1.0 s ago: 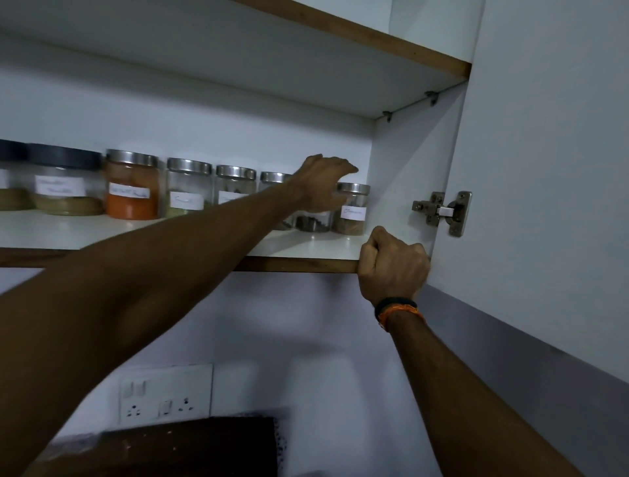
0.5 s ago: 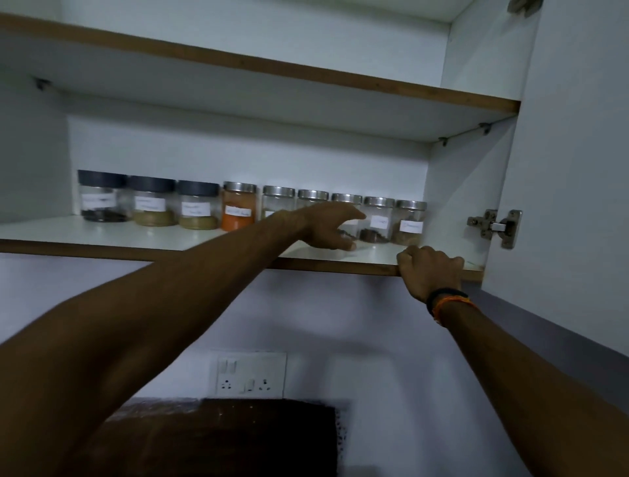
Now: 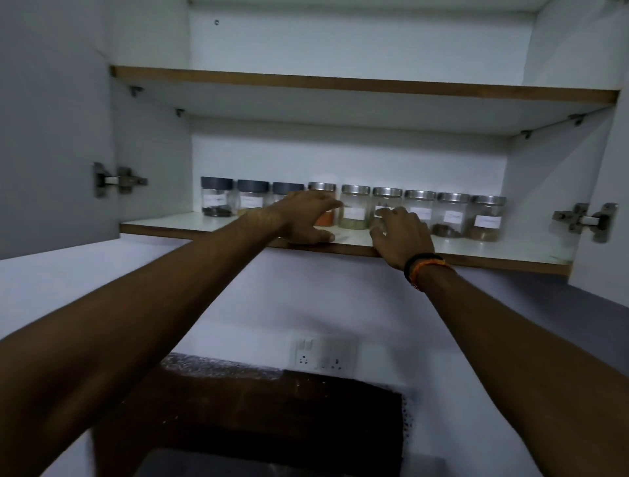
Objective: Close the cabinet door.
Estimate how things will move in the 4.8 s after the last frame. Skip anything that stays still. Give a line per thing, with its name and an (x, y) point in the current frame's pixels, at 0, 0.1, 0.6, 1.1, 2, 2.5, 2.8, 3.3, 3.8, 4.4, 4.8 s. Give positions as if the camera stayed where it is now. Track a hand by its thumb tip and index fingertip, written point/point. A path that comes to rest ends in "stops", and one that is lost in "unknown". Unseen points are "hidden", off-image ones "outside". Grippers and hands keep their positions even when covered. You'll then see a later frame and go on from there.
wood-grain cabinet door with white inner face: (49, 118) (49, 118) (49, 118) (49, 118) outside hidden hidden outside (167, 34) (204, 46) (199, 49)
left hand: (334, 235)/(341, 199) (307, 234)/(316, 196) (158, 212)/(170, 161) outside outside outside outside (221, 219)/(133, 85) (314, 228)/(264, 141) (309, 255)/(302, 178) (292, 251)/(305, 184)
right hand: (378, 228)/(380, 219) (354, 223)/(356, 207) (221, 198)/(219, 174) (51, 145)/(39, 107) outside unknown

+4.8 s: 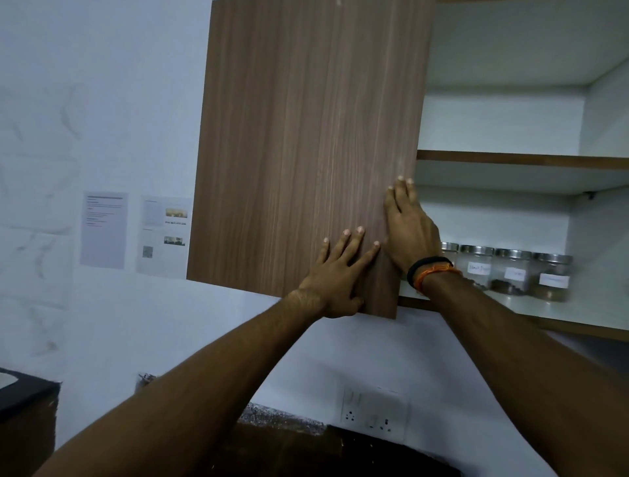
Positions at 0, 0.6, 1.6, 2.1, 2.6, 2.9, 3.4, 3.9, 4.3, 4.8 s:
wood-grain cabinet door with white inner face: (307, 138) (299, 156) (302, 163) stops
wood-grain cabinet door with white inner face: hidden hidden outside outside outside outside outside outside outside (611, 137)
left hand: (360, 301)/(375, 240) (355, 302)/(371, 248) (472, 335)/(487, 298) outside unknown
right hand: (394, 228)/(393, 185) (378, 238)/(390, 190) (529, 258)/(525, 230) outside unknown

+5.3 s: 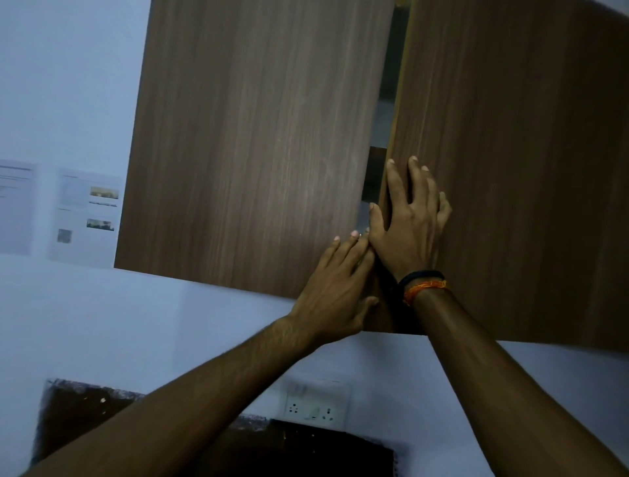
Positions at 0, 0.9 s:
wood-grain cabinet door with white inner face: (482, 157) (466, 183)
left hand: (378, 295)/(373, 241) (356, 291)/(361, 239)
right hand: (375, 205)/(395, 162) (359, 216)/(372, 185)

